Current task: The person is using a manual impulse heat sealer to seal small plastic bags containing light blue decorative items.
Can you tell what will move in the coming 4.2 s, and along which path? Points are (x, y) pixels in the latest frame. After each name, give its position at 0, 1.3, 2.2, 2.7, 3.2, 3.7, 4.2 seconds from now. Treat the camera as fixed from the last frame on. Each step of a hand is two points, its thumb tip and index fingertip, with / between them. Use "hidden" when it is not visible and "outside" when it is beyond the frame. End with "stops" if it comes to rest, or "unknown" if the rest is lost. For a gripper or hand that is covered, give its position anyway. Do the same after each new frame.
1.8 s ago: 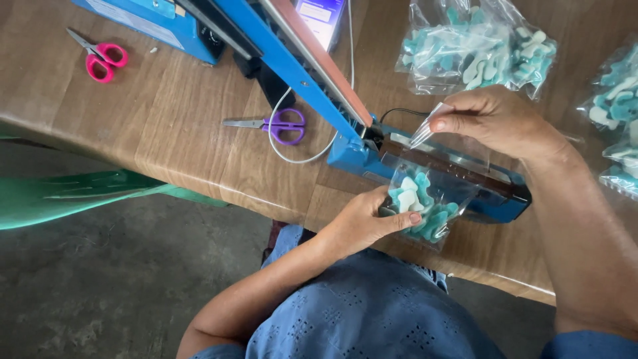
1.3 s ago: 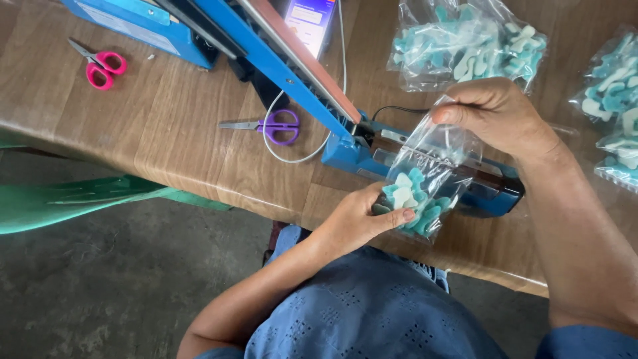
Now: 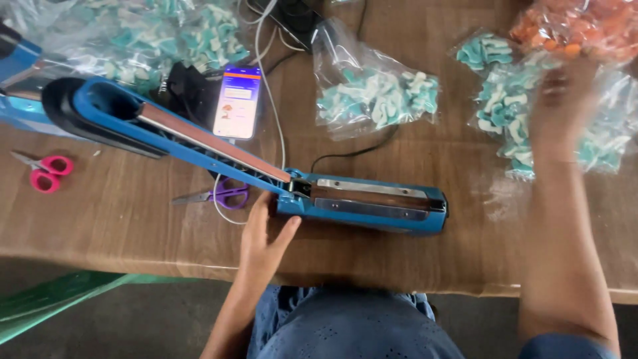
clear bag of blue and white pieces: (417, 92) (452, 100) (408, 184) (418, 186) (412, 197) (380, 225) (371, 235)
left hand: (296, 219)/(276, 187) (368, 248)/(356, 219) (414, 232)/(401, 186) (384, 203)/(404, 186) (383, 252)/(380, 183) (366, 249)/(367, 233) (367, 245)/(370, 237)
right hand: (565, 69)/(574, 62) (496, 80)/(495, 72) (418, 191)/(452, 158) (478, 172)/(465, 177) (470, 184)/(454, 208) (473, 186)/(478, 161) (363, 217)/(349, 183)

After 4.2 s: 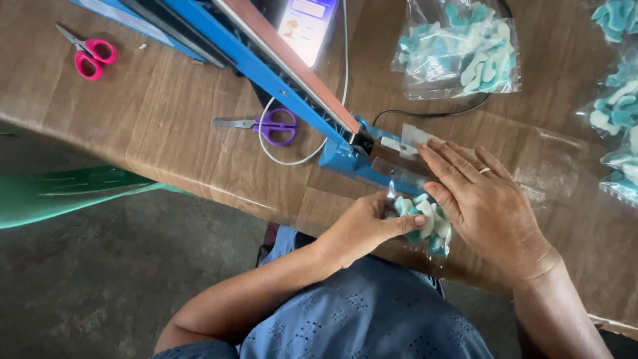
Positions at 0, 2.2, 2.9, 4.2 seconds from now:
blue heat sealer lever arm with black handle: (267, 58) (482, 157) (447, 168) (448, 169)
right hand: (428, 187)/(423, 146) (587, 191)/(548, 157) (489, 206)/(496, 181) (485, 210)/(493, 185)

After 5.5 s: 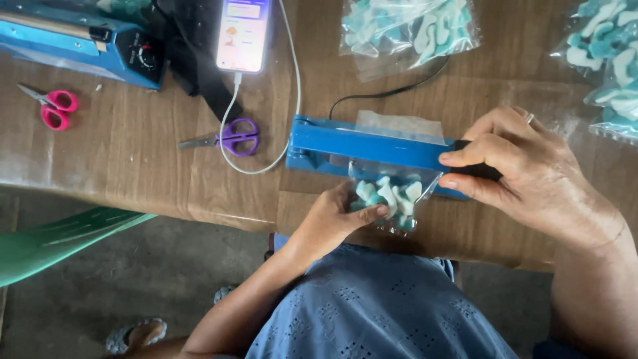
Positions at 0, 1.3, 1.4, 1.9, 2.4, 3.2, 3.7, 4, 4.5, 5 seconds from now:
blue heat sealer lever arm with black handle: (394, 150) (398, 146) (396, 147) (405, 147) (189, 85) (107, 94) stops
left hand: (387, 207)/(381, 200) (382, 210)/(382, 202) (382, 209)/(383, 201) (381, 210)/(385, 202) (379, 213)/(381, 202) (378, 212)/(379, 202) (381, 213)/(378, 207) (375, 215)/(383, 199) stops
right hand: (448, 183)/(447, 157) (468, 181)/(449, 142) (470, 185)/(447, 143) (494, 176)/(452, 132) (238, 86)/(230, 30) (356, 85)/(349, 21) (333, 114)/(312, 80) (344, 123)/(353, 116) (371, 120)/(373, 124) (376, 111)/(373, 110)

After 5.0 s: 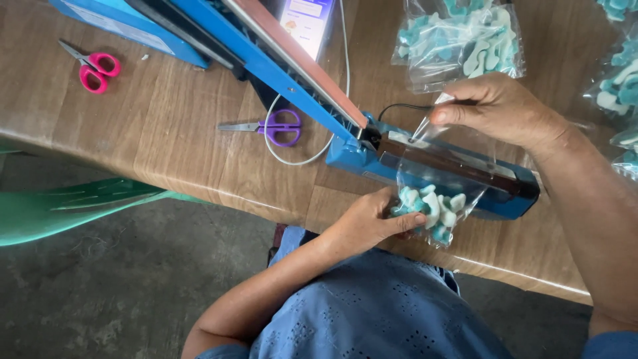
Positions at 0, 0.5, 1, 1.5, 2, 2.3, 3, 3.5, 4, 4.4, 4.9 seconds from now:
clear bag of blue and white pieces: (439, 191) (442, 188) (481, 204) outside hidden hidden hidden hidden hidden hidden hidden
clear bag of blue and white pieces: (484, 46) (484, 46) (484, 46) (484, 46) (490, 25) (559, 14) (497, 142) (503, 175) (504, 193) (483, 183) (474, 181)
left hand: (424, 217)/(417, 213) (431, 222)/(418, 215) (451, 251)/(431, 224) (421, 222)/(437, 207) (411, 217)/(436, 211) (430, 231)/(445, 220) (442, 151)/(472, 146) (459, 182)/(477, 157) (452, 217)/(469, 148) (433, 197)/(455, 187) (418, 188)/(443, 191)
right hand: (434, 120)/(428, 118) (458, 120)/(453, 119) (533, 162)/(520, 151) unknown

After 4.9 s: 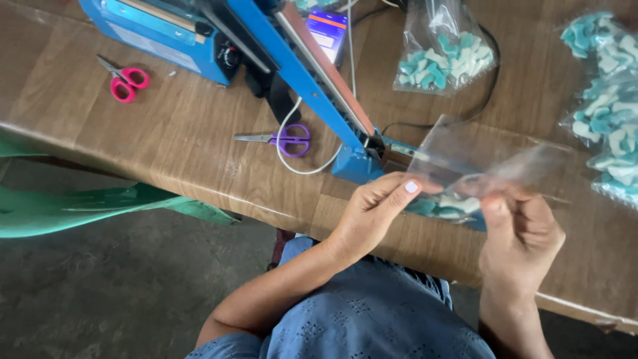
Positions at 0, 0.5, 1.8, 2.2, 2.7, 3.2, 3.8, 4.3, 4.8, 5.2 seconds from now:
clear bag of blue and white pieces: (464, 179) (469, 197) (454, 194) (425, 191) (454, 200) (449, 211) (395, 216) (421, 240) (455, 233) (450, 200)
left hand: (415, 186)/(437, 190) (414, 218)/(436, 211) (436, 248)/(450, 212) (429, 246)/(446, 199) (436, 236)/(457, 200) (444, 242)/(477, 217) (428, 231)/(454, 217) (411, 227)/(450, 210) (421, 246)/(459, 234) (423, 241)/(435, 221)
right hand: (491, 197)/(488, 188) (510, 204)/(493, 214) (500, 189)/(497, 189) (425, 264)/(436, 206) (427, 260)/(448, 209) (443, 258)/(455, 208) (418, 252)/(433, 206) (466, 208)/(515, 116) (492, 219)/(500, 206) (478, 159)/(482, 153)

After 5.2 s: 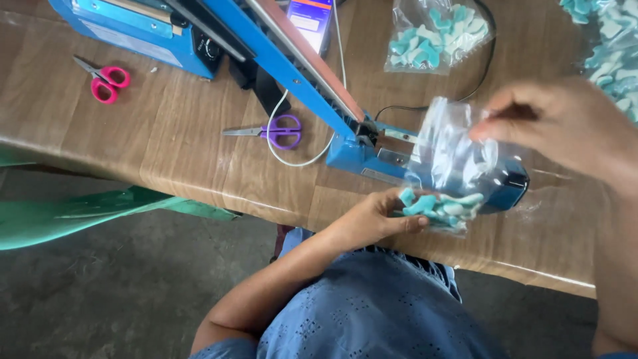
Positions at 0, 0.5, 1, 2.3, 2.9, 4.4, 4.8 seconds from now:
clear bag of blue and white pieces: (449, 177) (431, 179) (433, 175) (432, 181) (431, 188) (429, 189) (425, 189)
blue heat sealer lever arm with black handle: (284, 52) (284, 52) (284, 52) (357, 58) (451, 145) (440, 152) (443, 151)
left hand: (423, 223)/(435, 202) (416, 204)/(417, 200) stops
right hand: (477, 134)/(481, 128) (434, 129)/(433, 135) (475, 71)/(466, 88) (375, 96)/(331, 66) (497, 173)/(503, 139) (485, 182)/(492, 157) (485, 180)/(497, 156)

